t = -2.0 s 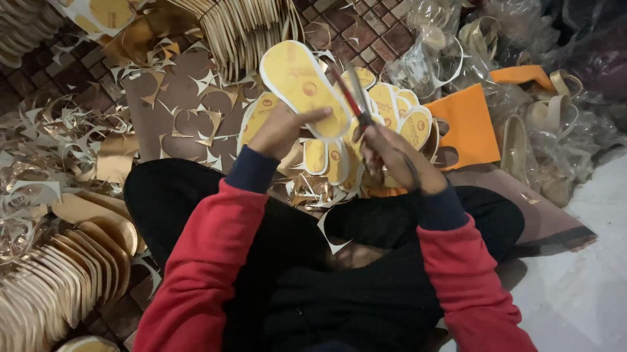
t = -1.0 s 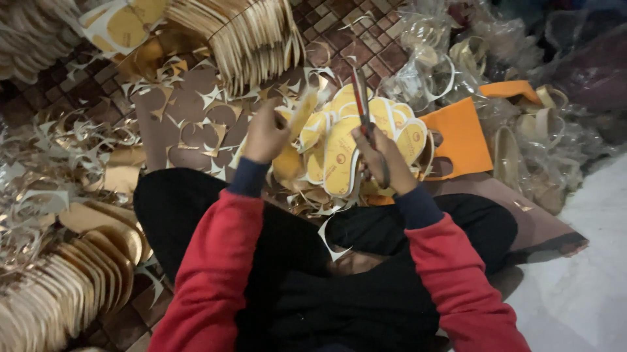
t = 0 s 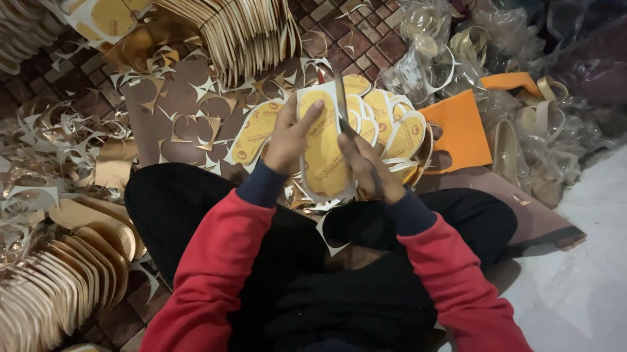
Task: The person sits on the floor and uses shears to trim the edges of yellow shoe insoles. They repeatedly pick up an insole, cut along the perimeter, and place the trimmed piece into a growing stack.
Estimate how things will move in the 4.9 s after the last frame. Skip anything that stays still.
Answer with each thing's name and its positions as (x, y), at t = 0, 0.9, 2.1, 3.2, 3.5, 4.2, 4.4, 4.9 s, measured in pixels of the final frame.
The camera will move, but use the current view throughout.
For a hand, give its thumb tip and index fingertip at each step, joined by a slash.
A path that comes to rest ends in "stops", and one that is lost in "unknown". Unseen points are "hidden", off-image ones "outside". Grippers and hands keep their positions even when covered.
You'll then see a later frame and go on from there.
yellow insole: (323, 143) (301, 165) (283, 88) (310, 122) (310, 124) (307, 121) (313, 123) (312, 131)
left hand: (317, 102)/(305, 90) (317, 131)/(318, 130) (309, 90)/(308, 91) (310, 90)/(308, 87) (310, 89)/(307, 86) (308, 87)/(304, 85) (318, 92)/(311, 85) (326, 106)/(320, 97)
right hand: (322, 122)/(318, 119) (364, 143)/(366, 170) (347, 135)/(333, 148) (338, 141)/(339, 138) (328, 140)/(330, 156) (342, 141)/(329, 131) (339, 146)/(329, 138) (358, 127)/(343, 148)

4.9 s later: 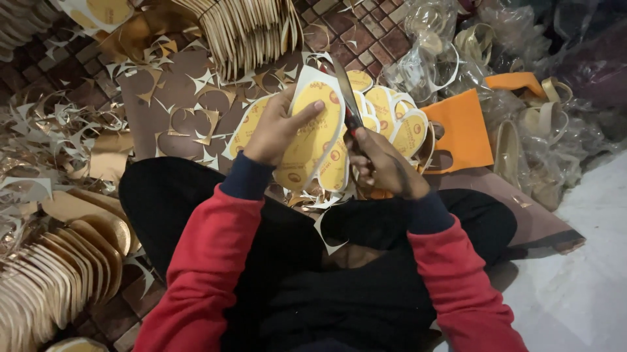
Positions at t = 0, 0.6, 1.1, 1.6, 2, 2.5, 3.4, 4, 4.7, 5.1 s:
red-handled shears: (354, 120) (358, 118) (349, 116) (354, 121) (357, 126) (394, 99) (358, 125) (348, 126) (360, 122) (359, 119)
yellow insole: (312, 130) (285, 100) (291, 96) (291, 86) (295, 92) (325, 153) stops
yellow insole: (249, 127) (249, 127) (249, 127) (249, 127) (249, 127) (256, 128) (302, 110) (308, 123) (317, 140) (291, 116)
left hand: (327, 105)/(321, 95) (312, 92)/(320, 92) (312, 96)/(317, 88) (310, 91)/(307, 82) (313, 101)/(311, 89) (298, 118)/(278, 106) (309, 96)/(304, 84) (322, 98)/(315, 93) (335, 122)/(331, 111) (317, 98)/(332, 103)
right hand: (359, 127)/(343, 148) (361, 130)/(345, 139) (351, 125)/(330, 134) (359, 125)/(344, 147) (361, 137)/(360, 163) (392, 104)/(380, 124) (341, 136)/(340, 132) (328, 135)/(329, 138) (362, 126)/(351, 150) (359, 135)/(353, 150)

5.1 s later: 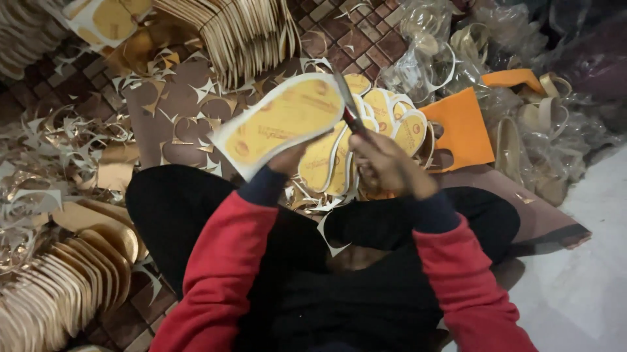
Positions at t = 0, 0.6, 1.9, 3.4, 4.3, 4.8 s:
red-handled shears: (355, 121) (345, 123) (346, 128) (363, 117) (341, 122) (352, 126)
yellow insole: (282, 119) (284, 104) (301, 129) (270, 54) (276, 89) (284, 89)
left hand: (312, 103)/(328, 107) (309, 102)/(305, 91) (302, 97)/(295, 93) (291, 91)/(278, 83) (315, 96)/(309, 90) (328, 108)/(321, 96)
right hand: (355, 137)/(350, 152) (340, 130)/(331, 142) (340, 142)/(335, 143) (366, 127)/(355, 132) (341, 131)/(325, 142) (360, 135)/(355, 159)

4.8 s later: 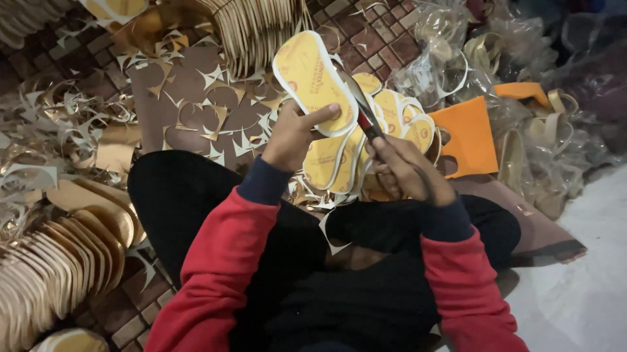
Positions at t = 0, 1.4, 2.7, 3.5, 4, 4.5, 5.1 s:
yellow insole: (315, 84) (340, 114) hidden hidden hidden hidden hidden
stack of yellow insoles: hidden hidden (321, 145) (360, 137) (336, 163) (346, 148) (329, 143)
left hand: (348, 106)/(340, 94) (320, 157)/(313, 139) (292, 118)/(287, 103) (301, 128)/(287, 101) (319, 136)/(324, 130) (322, 156)/(310, 136) (338, 146)/(318, 130)
right hand: (377, 137)/(368, 161) (358, 132)/(364, 116) (320, 154)/(324, 138) (359, 136)/(365, 125) (348, 168)/(344, 138) (345, 152)/(355, 140) (326, 150)/(358, 126)

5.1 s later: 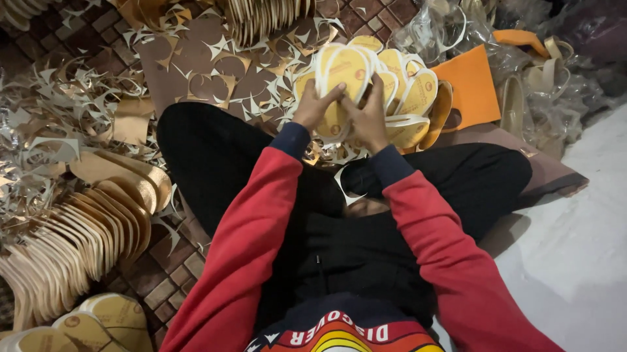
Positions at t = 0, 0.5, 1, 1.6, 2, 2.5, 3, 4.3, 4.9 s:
stack of yellow insoles: (341, 88) (283, 79) (288, 80) (318, 86) (318, 80) (332, 85) (304, 79) (319, 85) (299, 74)
small bunch of yellow insoles: hidden (321, 92) (332, 92) (351, 73) (379, 88) hidden hidden hidden hidden
left hand: (351, 86)/(328, 80) (288, 62)/(270, 64) (292, 63)/(274, 66) (309, 61)/(296, 65) (321, 69)/(304, 61) (318, 65)/(338, 64) (304, 65)/(298, 58) (340, 75)/(304, 61) (318, 59)/(280, 55)
right hand: (339, 93)/(368, 69) (328, 112)/(339, 73) (333, 98)/(348, 75) (360, 79)/(370, 56) (388, 73)/(393, 62) (332, 89)/(337, 66) (357, 101)/(383, 94) (341, 128)/(346, 103) (362, 114)/(359, 97)

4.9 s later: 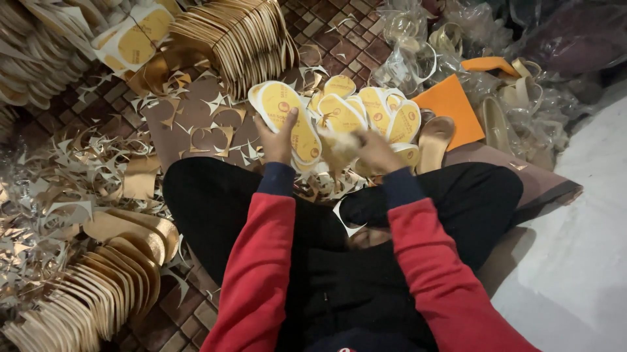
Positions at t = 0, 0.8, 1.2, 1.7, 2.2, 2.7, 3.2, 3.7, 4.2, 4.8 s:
stack of yellow insoles: (288, 122) (340, 145) (287, 122) (301, 122) (301, 123) (303, 123) (309, 124) (329, 130) (321, 123) (317, 127)
pair of yellow insoles: (342, 114) (343, 118) (343, 119) (374, 90) (402, 98) (387, 121) (396, 115) hidden hidden hidden
left hand: (304, 108)/(270, 108) (351, 149)/(337, 125) (288, 108)/(264, 107) (294, 110)/(290, 104) (294, 114)/(292, 105) (298, 115)/(295, 105) (304, 118)/(304, 108) (337, 137)/(316, 113) (316, 117)/(312, 109) (315, 115)/(298, 109)
right hand: (351, 151)/(347, 135) (366, 92)/(367, 92) (341, 133)/(359, 108) (383, 100)/(398, 84) (408, 101)/(427, 79) (398, 123)/(414, 88) (419, 89)/(419, 82) (360, 100)/(350, 103) (351, 109)/(358, 96) (386, 124)/(414, 109)

